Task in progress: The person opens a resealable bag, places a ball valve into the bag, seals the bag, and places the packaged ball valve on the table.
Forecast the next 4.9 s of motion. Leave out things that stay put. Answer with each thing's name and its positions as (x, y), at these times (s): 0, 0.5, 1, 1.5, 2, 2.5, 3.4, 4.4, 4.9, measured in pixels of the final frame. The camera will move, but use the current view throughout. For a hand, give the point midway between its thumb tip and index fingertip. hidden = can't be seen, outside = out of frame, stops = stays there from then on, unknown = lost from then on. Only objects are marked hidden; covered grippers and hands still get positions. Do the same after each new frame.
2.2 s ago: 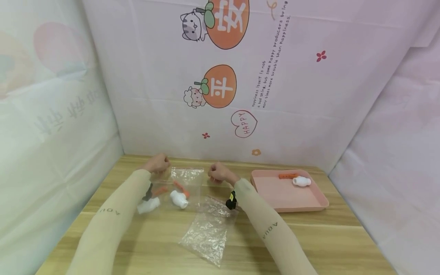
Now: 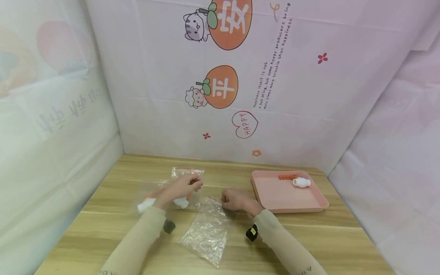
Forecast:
clear resealable plastic bag: (210, 231) (210, 224) (217, 216) (224, 209) (223, 200) (222, 194) (227, 192) (236, 196) (236, 197)
left hand: (206, 185) (212, 193) (220, 195) (230, 189) (232, 181) (233, 172) (233, 178) (241, 197) (240, 197)
right hand: (227, 204) (230, 201) (233, 189) (232, 182) (230, 179) (231, 175) (232, 175) (245, 193) (245, 193)

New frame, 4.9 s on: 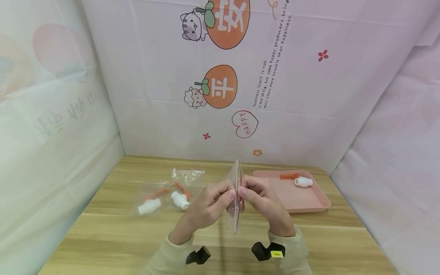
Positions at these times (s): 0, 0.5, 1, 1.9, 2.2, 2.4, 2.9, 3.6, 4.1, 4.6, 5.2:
clear resealable plastic bag: (234, 199) (234, 199) (236, 199) (230, 185) (226, 182) (227, 182) (225, 181) (225, 181) (225, 180) (225, 178) (228, 180)
left hand: (239, 199) (238, 199) (238, 201) (235, 196) (229, 193) (224, 192) (219, 189) (212, 185) (209, 184) (207, 184) (223, 199)
right hand: (244, 195) (244, 195) (245, 197) (246, 187) (245, 183) (245, 181) (244, 180) (245, 180) (250, 178) (253, 176) (253, 172)

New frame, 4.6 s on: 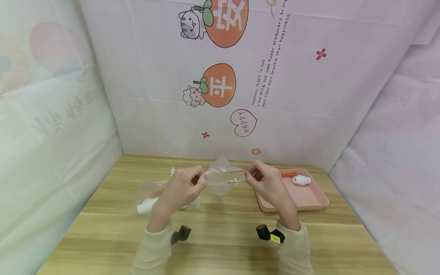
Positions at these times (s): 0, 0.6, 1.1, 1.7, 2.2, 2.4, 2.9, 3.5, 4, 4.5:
left hand: (206, 183) (222, 198) (233, 191) (236, 182) (233, 182) (233, 181) (232, 181) (234, 185) (231, 182) (230, 179)
right hand: (252, 175) (252, 170) (254, 168) (254, 168) (250, 170) (249, 171) (247, 174) (246, 173) (257, 165) (268, 165)

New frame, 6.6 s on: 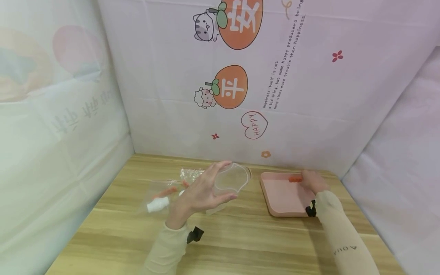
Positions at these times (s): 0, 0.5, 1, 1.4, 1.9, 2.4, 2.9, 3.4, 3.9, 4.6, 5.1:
white ball valve with orange handle: (300, 180) (303, 180) (304, 181) (305, 183) (304, 181) (303, 183) (298, 178) (296, 172) (289, 166) (280, 164) (281, 166)

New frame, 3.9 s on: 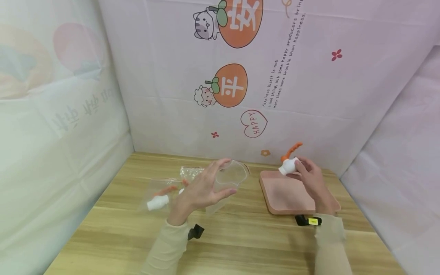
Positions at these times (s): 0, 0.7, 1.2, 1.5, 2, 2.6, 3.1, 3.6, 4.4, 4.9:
clear resealable plastic bag: (228, 181) (227, 182) (228, 181) (229, 182) (231, 185) (232, 187) (232, 190) (234, 198) (240, 211) (234, 209)
white ball valve with orange handle: (289, 163) (280, 160) (281, 161) (278, 161) (271, 164) (267, 172) (263, 176) (262, 177) (265, 191) (259, 193)
left hand: (238, 176) (237, 175) (238, 174) (239, 174) (242, 177) (244, 178) (247, 180) (245, 173) (249, 189) (244, 184)
right hand: (298, 160) (290, 157) (288, 158) (281, 159) (274, 164) (266, 169) (260, 172) (260, 172) (259, 184) (256, 185)

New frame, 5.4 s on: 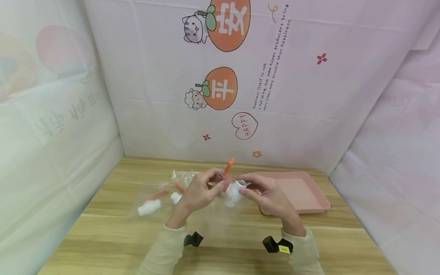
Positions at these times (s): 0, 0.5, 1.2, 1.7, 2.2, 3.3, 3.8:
clear resealable plastic bag: (221, 209) (218, 206) (224, 206) (228, 208) (232, 206) (240, 200) (234, 200)
white ball valve with orange handle: (232, 189) (230, 185) (224, 191) (226, 195) (225, 202) (238, 210) (226, 206)
left hand: (233, 183) (229, 178) (230, 175) (234, 177) (235, 178) (225, 180) (223, 176)
right hand: (243, 186) (249, 184) (254, 186) (256, 184) (258, 183) (263, 183) (266, 184)

